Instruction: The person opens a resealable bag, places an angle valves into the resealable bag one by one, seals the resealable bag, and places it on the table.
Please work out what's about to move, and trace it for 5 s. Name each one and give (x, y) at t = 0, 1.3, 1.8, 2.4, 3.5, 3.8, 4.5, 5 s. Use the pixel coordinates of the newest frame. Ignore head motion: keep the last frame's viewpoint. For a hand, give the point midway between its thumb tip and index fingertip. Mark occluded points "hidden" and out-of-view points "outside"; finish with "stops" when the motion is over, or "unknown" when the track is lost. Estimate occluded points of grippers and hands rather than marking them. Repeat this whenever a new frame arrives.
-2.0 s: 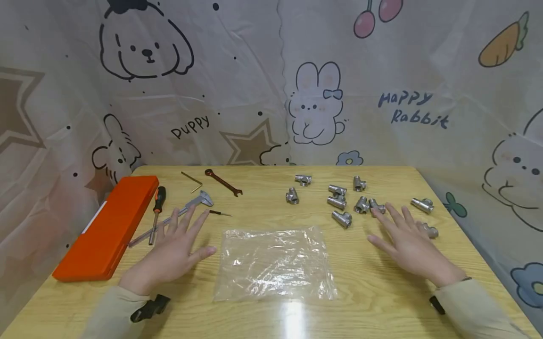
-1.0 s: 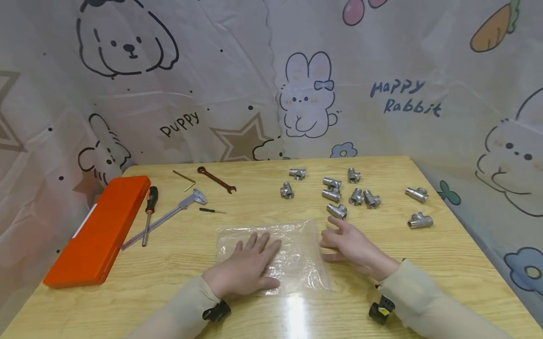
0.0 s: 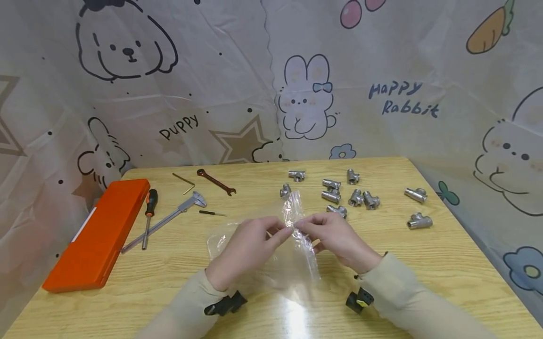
clear resealable plastic bag: (276, 250) (266, 254) (267, 253) (272, 258) (277, 247) (275, 245) (273, 232) (275, 231)
left hand: (291, 230) (281, 225) (281, 227) (280, 239) (281, 214) (273, 215) (257, 217) (258, 215)
right hand: (296, 226) (277, 231) (284, 239) (285, 234) (300, 224) (287, 228) (305, 227) (307, 227)

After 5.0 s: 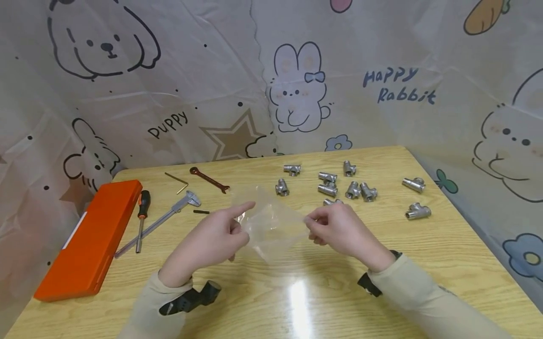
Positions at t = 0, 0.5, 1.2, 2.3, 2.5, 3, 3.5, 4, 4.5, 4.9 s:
clear resealable plastic bag: (270, 231) (273, 240) (278, 244) (280, 253) (277, 253) (278, 256) (278, 258) (274, 255) (269, 251) (270, 251)
chrome angle valve: (332, 202) (332, 202) (332, 202) (332, 202) (332, 202) (332, 202) (332, 202) (333, 204) (333, 206) (339, 211)
left hand: (252, 215) (256, 236) (282, 241) (285, 242) (293, 246) (288, 256) (287, 251) (283, 248) (276, 251) (279, 245)
right hand: (303, 225) (297, 231) (301, 235) (301, 242) (302, 242) (329, 223) (337, 210) (332, 207) (326, 207) (332, 213)

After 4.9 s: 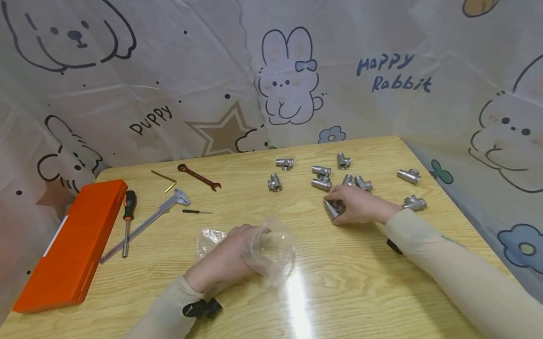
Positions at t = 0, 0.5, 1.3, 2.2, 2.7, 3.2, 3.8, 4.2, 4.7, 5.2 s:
chrome angle valve: (333, 208) (322, 208) (272, 242) (271, 255) (273, 256) (273, 257) (274, 257) (274, 257) (274, 257) hidden
chrome angle valve: (363, 184) (363, 184) (363, 184) (363, 184) (363, 184) (364, 185) (366, 187) (364, 196) (316, 234) (276, 250)
right hand: (327, 209) (315, 208) (268, 241) (273, 241) (351, 190) (358, 184) (359, 188) (359, 198) (313, 233) (273, 249)

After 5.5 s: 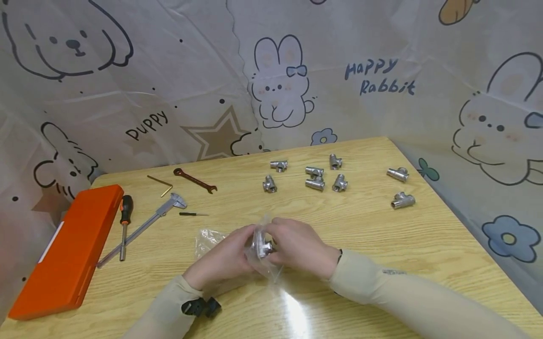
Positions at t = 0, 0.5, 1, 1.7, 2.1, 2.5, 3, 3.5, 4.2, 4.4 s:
chrome angle valve: (340, 183) (340, 183) (340, 183) (340, 182) (339, 183) (338, 189) (312, 222) (278, 247) (265, 249) (267, 251)
right hand: (261, 245) (263, 254) (303, 208) (338, 179) (336, 183) (335, 189) (309, 222) (276, 247) (259, 254) (269, 249)

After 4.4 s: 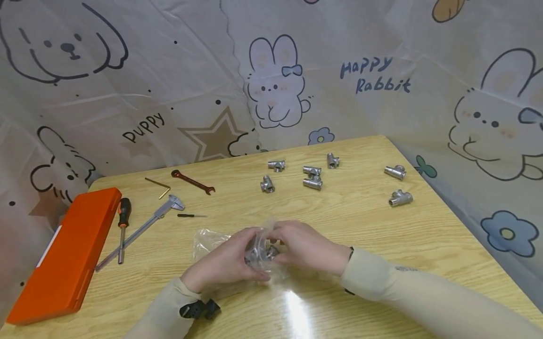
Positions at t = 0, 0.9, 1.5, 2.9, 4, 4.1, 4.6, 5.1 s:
chrome angle valve: (267, 185) (267, 185) (266, 184) (313, 235) (271, 251) (272, 251) (272, 250) (267, 250)
right hand: (267, 248) (293, 179) (268, 183) (313, 233) (274, 252) (275, 251) (275, 250) (260, 255)

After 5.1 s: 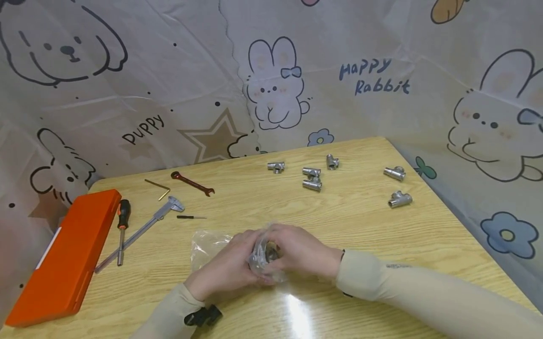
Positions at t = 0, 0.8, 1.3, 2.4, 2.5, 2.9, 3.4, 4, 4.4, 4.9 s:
chrome angle valve: (312, 185) (312, 185) (312, 185) (301, 185) (297, 184) (294, 218) (277, 247) (258, 250) stops
right hand: (259, 257) (293, 233) (318, 181) (301, 186) (296, 187) (295, 218) (279, 244) (257, 250) (254, 252) (259, 252)

